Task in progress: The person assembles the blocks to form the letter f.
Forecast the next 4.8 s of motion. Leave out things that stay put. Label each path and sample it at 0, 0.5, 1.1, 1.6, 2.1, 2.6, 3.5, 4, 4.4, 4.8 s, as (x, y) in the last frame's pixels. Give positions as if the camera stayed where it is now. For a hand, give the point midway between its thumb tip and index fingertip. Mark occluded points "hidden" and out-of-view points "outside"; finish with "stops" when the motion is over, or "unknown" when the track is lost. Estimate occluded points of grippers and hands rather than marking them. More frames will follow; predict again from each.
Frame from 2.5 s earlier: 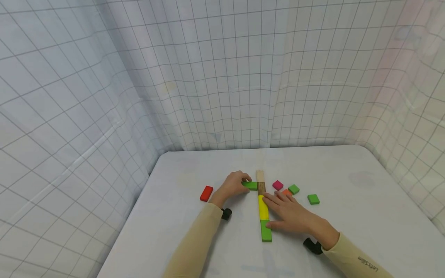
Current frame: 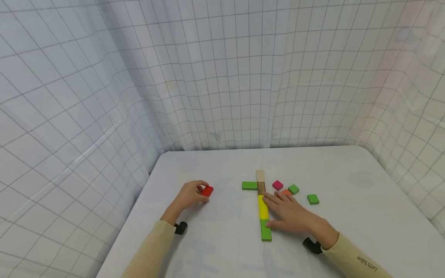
red rectangular block: (207, 192) (207, 191) (210, 189) (216, 185) (224, 181) (236, 178) (258, 177) (264, 180) (269, 182) (273, 183)
left hand: (202, 192) (200, 191) (202, 190) (207, 185) (215, 182) (228, 179) (251, 177) (256, 179) (261, 181) (265, 180)

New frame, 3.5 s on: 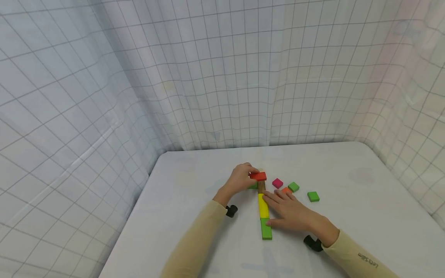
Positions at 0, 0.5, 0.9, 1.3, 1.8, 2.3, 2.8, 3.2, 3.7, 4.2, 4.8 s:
red rectangular block: (258, 176) (264, 178) (269, 180) (273, 182) stops
left hand: (250, 176) (256, 178) (261, 180) (265, 179) (264, 177) (249, 178) (246, 187) (241, 185) (239, 183) (240, 184) (253, 196)

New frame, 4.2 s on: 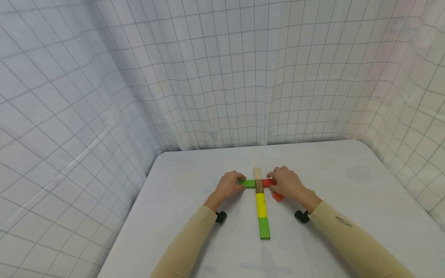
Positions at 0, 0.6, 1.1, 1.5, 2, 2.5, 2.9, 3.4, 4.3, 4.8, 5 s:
orange rectangular block: (278, 197) (278, 197) (281, 199) (281, 198) (280, 197) (279, 188) (277, 179) (272, 170) (264, 161) stops
left hand: (238, 183) (251, 196) (256, 202) (256, 203) unknown
right hand: (262, 183) (270, 187) (273, 194) (274, 196) (273, 195) (270, 187) (268, 177) (264, 169) (258, 160) stops

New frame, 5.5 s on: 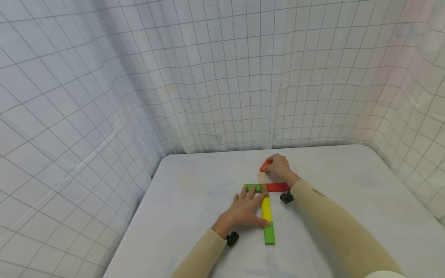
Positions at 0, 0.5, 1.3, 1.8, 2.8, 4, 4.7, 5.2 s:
magenta square block: (286, 187) (286, 187) (286, 187) (286, 187) (287, 186) (288, 182) (285, 172) (284, 167)
right hand: (259, 164) (258, 164) (260, 161) (271, 163) (277, 185) (278, 182) (276, 173) (275, 167)

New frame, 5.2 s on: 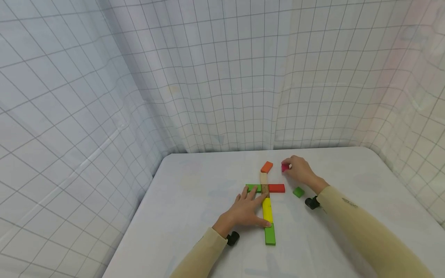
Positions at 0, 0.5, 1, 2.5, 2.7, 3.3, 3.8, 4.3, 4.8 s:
magenta square block: (285, 168) (282, 166) (280, 163) (276, 161) stops
right hand: (276, 168) (274, 167) (272, 164) (268, 162) (268, 162) (269, 159) (269, 159) (275, 164) (281, 174)

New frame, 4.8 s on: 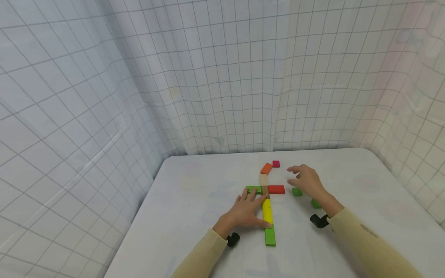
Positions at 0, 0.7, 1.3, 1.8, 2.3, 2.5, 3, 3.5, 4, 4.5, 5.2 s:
green square block: (297, 192) (297, 191) (297, 191) (298, 190) (296, 186) (296, 183) (294, 176) (290, 170) (287, 168) stops
right hand: (281, 175) (286, 190) (288, 192) (288, 190) (288, 186) (288, 184) (286, 176) (282, 171) (279, 169) stops

